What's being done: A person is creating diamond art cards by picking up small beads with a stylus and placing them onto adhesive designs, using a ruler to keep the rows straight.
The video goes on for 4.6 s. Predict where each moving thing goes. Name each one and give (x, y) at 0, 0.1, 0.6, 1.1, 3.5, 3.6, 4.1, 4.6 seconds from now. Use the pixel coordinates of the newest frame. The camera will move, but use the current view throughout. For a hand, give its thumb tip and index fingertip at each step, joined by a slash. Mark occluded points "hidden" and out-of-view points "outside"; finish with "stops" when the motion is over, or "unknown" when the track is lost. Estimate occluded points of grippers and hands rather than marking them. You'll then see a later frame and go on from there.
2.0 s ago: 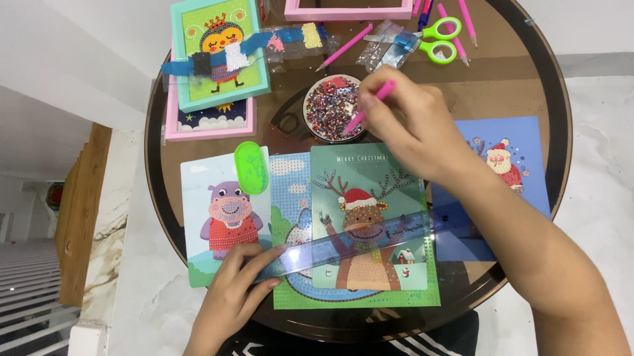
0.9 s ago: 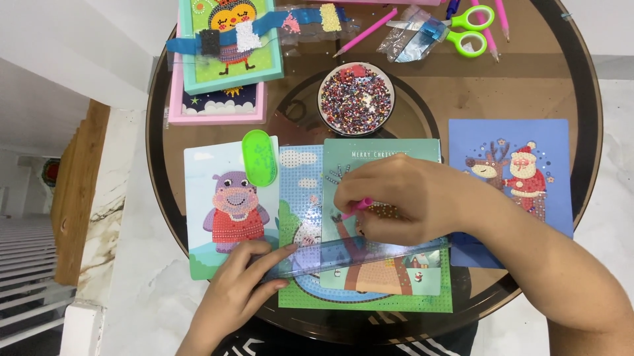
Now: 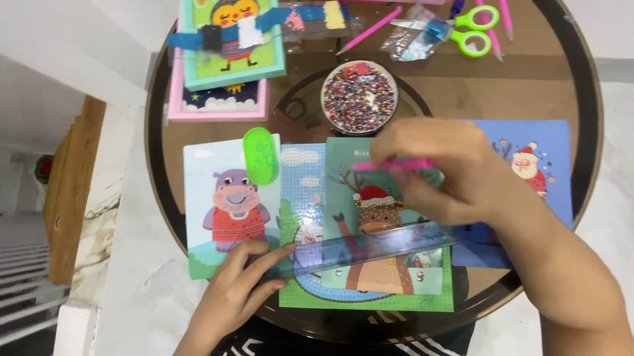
pink stylus pen: (392, 165) (406, 133) (430, 77) (426, 68) outside outside outside (434, 29)
right hand: (400, 160)/(378, 175) (410, 129)/(397, 138) (433, 69)/(426, 80) (423, 59)/(423, 75) outside outside outside (436, 4)/(426, 22)

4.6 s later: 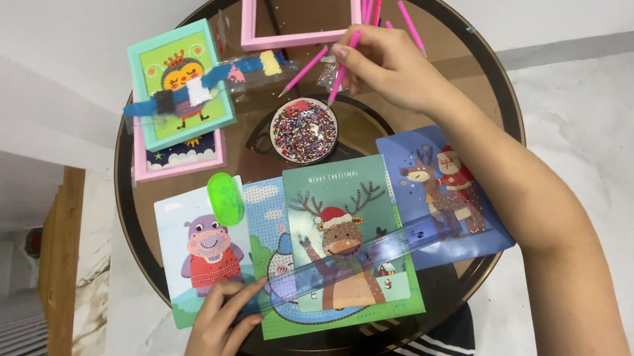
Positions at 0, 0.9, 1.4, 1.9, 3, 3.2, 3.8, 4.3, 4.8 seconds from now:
pink stylus pen: (343, 69) (345, 81) (346, 87) (330, 88) (325, 106) (325, 105) (325, 106) (326, 105) (340, 106)
right hand: (337, 51)/(336, 64) (338, 68)/(342, 82) (340, 79)/(343, 88) (327, 95)/(324, 91) (326, 114)/(319, 112) (325, 114)/(319, 111) (327, 113)/(320, 112) (328, 112)/(320, 110) (342, 111)/(335, 117)

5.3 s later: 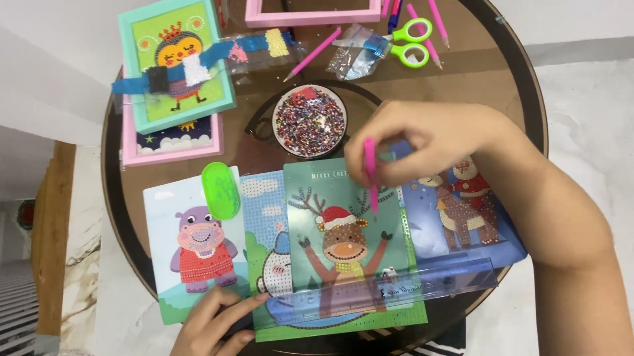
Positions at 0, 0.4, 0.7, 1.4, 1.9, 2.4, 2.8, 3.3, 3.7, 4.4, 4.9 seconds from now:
pink stylus pen: (371, 175) (379, 201) (379, 201) (350, 71) (351, 70) (352, 78) (348, 84) (337, 94) (327, 99) (327, 79) (333, 82)
right hand: (372, 180)/(371, 188) (391, 200)/(383, 214) (391, 199)/(383, 213) (343, 72)/(346, 79) (343, 71)/(348, 74) (349, 83)/(349, 84) (343, 91)/(347, 91) (332, 103)/(330, 99) (325, 113)/(316, 107) (339, 83)/(347, 79) (324, 97)/(323, 88)

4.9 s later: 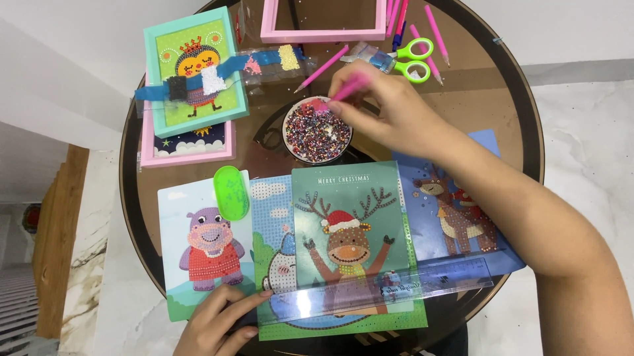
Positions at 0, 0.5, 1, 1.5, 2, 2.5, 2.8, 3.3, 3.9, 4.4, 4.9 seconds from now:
pink stylus pen: (342, 94) (323, 125) (322, 137) (319, 139) (327, 127) (332, 130) (320, 142) (326, 135) stops
right hand: (333, 107)/(333, 100) (322, 136)/(305, 128) (318, 150)/(305, 141) (319, 151)/(303, 143) (325, 136)/(315, 135) (325, 139)/(321, 137) (321, 153)/(308, 149) (324, 144)/(312, 145) (326, 143)/(315, 139) stops

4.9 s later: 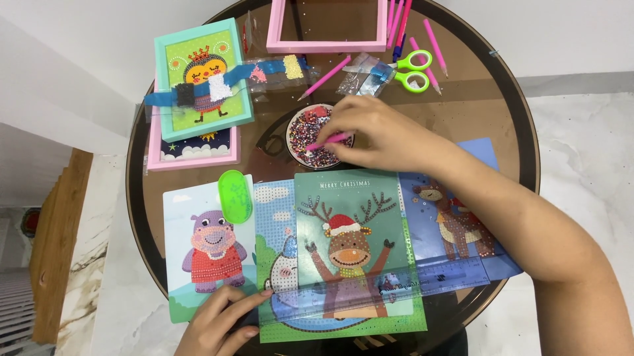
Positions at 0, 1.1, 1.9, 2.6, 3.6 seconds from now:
pink stylus pen: (329, 141) (339, 140) (338, 134) (332, 133) (336, 110)
transparent blue ruler: (367, 290) (363, 275) (359, 268) stops
left hand: (256, 326)/(265, 291) (251, 324)/(258, 286) (246, 318)/(253, 282) stops
right hand: (330, 151)/(318, 146) (337, 149)/(330, 149) (340, 141)/(331, 143) (334, 140)/(326, 138) (329, 132)/(331, 121)

